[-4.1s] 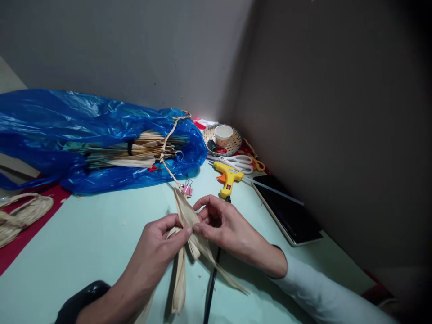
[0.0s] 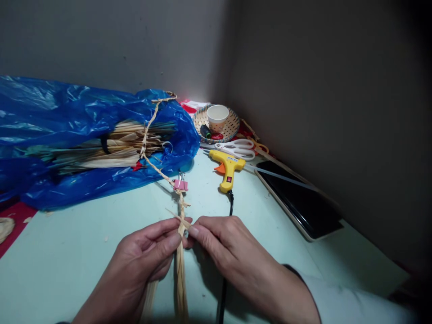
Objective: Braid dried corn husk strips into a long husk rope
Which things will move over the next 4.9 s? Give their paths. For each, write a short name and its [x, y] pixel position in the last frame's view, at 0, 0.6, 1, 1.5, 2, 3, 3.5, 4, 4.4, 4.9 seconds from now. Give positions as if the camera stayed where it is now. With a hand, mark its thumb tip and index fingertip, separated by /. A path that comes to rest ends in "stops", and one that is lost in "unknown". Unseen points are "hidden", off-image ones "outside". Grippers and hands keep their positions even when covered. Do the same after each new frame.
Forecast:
left hand: [188, 231]/[187, 220] [190, 233]/[189, 223] [194, 230]/[188, 225] [193, 229]/[193, 225] [190, 235]/[193, 226] [182, 237]/[179, 228] [179, 273]/[196, 249] [184, 254]/[185, 254] [197, 238]/[194, 241] [187, 235]/[185, 251]
right hand: [191, 225]/[195, 255] [194, 234]/[203, 251] [193, 246]/[198, 256] [194, 254]/[193, 270] [179, 259]/[186, 247] [189, 234]/[187, 246] [187, 239]/[199, 266] [184, 238]/[183, 262] [189, 241]/[180, 265] [190, 247]/[195, 266]

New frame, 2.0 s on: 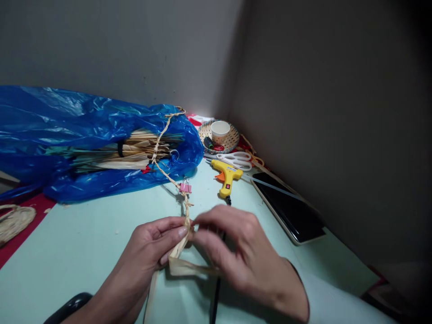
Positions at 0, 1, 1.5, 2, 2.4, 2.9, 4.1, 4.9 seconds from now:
left hand: [194, 228]/[196, 223] [188, 229]/[185, 223] [182, 262]/[198, 242] [189, 241]/[190, 243] [200, 232]/[196, 236] [191, 229]/[188, 244] [192, 236]/[196, 227] [184, 243]/[183, 246]
right hand: [187, 242]/[191, 237] [193, 228]/[190, 240] [191, 231]/[201, 255] [190, 229]/[188, 250] [193, 233]/[185, 254] [193, 240]/[196, 256] [188, 233]/[185, 234] [191, 237]/[189, 254]

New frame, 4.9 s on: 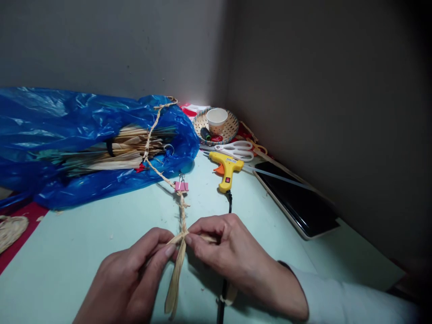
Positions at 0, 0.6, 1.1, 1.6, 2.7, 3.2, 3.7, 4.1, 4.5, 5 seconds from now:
braided corn husk rope: [183, 215] [180, 220] [182, 217] [182, 221] stops
left hand: [180, 247]/[179, 250] [172, 278]/[186, 253] [190, 241]/[190, 239] [194, 245]/[182, 267] [197, 259]/[181, 239] unknown
right hand: [187, 241]/[186, 258] [185, 247]/[203, 267] [189, 242]/[186, 265] [196, 265]/[198, 275] [185, 245]/[186, 262] [189, 248]/[193, 257] [177, 258]/[190, 254] [193, 255]/[190, 264] [199, 259]/[198, 270] [196, 261]/[202, 271]

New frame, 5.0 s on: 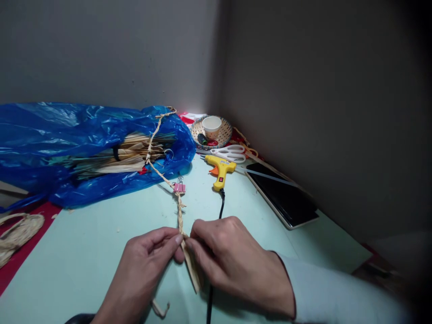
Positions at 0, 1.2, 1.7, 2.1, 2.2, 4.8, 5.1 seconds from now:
braided corn husk rope: [180, 216] [180, 219] [181, 220] [180, 218] [180, 218] [170, 216] [173, 217]
dried corn husk strip: hidden hidden hidden hidden hidden [204, 191] [198, 198]
left hand: [188, 237]/[185, 247] [180, 242]/[180, 249] [181, 284]/[196, 259] unknown
right hand: [192, 244]/[197, 254] [186, 237]/[189, 252] [189, 239]/[185, 255] [184, 241]/[183, 251] [184, 242]/[181, 256] [200, 201]/[196, 199] [192, 208]/[196, 221]

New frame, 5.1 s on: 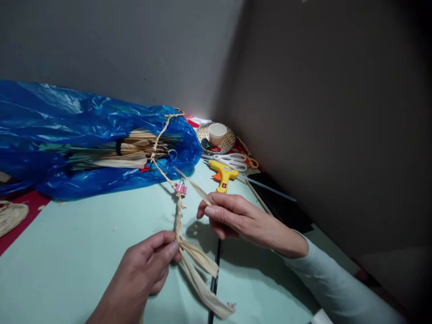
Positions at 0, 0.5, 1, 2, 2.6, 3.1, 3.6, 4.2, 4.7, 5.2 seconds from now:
braided corn husk rope: [179, 219] [182, 219] [183, 219] [182, 223] [187, 220] [188, 222] [181, 221] [185, 222] [182, 223] [186, 221]
dried corn husk strip: [209, 202] [210, 220] [198, 249] [197, 248] [201, 252] hidden hidden hidden hidden hidden
left hand: [187, 239]/[181, 253] [188, 242]/[187, 246] [189, 243]/[189, 244] [189, 251]/[189, 239] [193, 241]/[188, 248] [195, 250]/[195, 243] [184, 246]/[187, 241] [184, 250]/[179, 242] [189, 276]/[186, 289] [187, 244]/[192, 238]
right hand: [205, 211]/[205, 224] [206, 224]/[220, 259] [201, 250]/[204, 261] [197, 250]/[196, 249] [200, 247]/[202, 251] [187, 276]/[182, 285] [180, 245]/[184, 258] [187, 248]/[200, 271] [185, 255]/[199, 283] [187, 251]/[189, 283]

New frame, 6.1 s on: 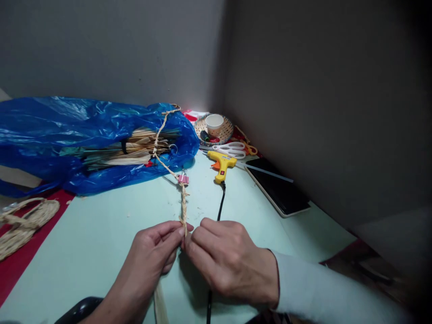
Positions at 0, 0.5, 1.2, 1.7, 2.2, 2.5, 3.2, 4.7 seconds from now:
left hand: [190, 226]/[189, 238] [188, 230]/[185, 226] [182, 234]/[181, 246] [186, 256]/[187, 246] [182, 225]/[181, 224] [194, 233]/[193, 232] [188, 234]/[194, 231] [186, 280]/[201, 268]
right hand: [192, 247]/[196, 256] [189, 225]/[183, 219] [190, 233]/[195, 240] [182, 235]/[187, 246] [177, 237]/[187, 235] [184, 235]/[183, 238] [187, 273]/[188, 276] [183, 237]/[187, 257]

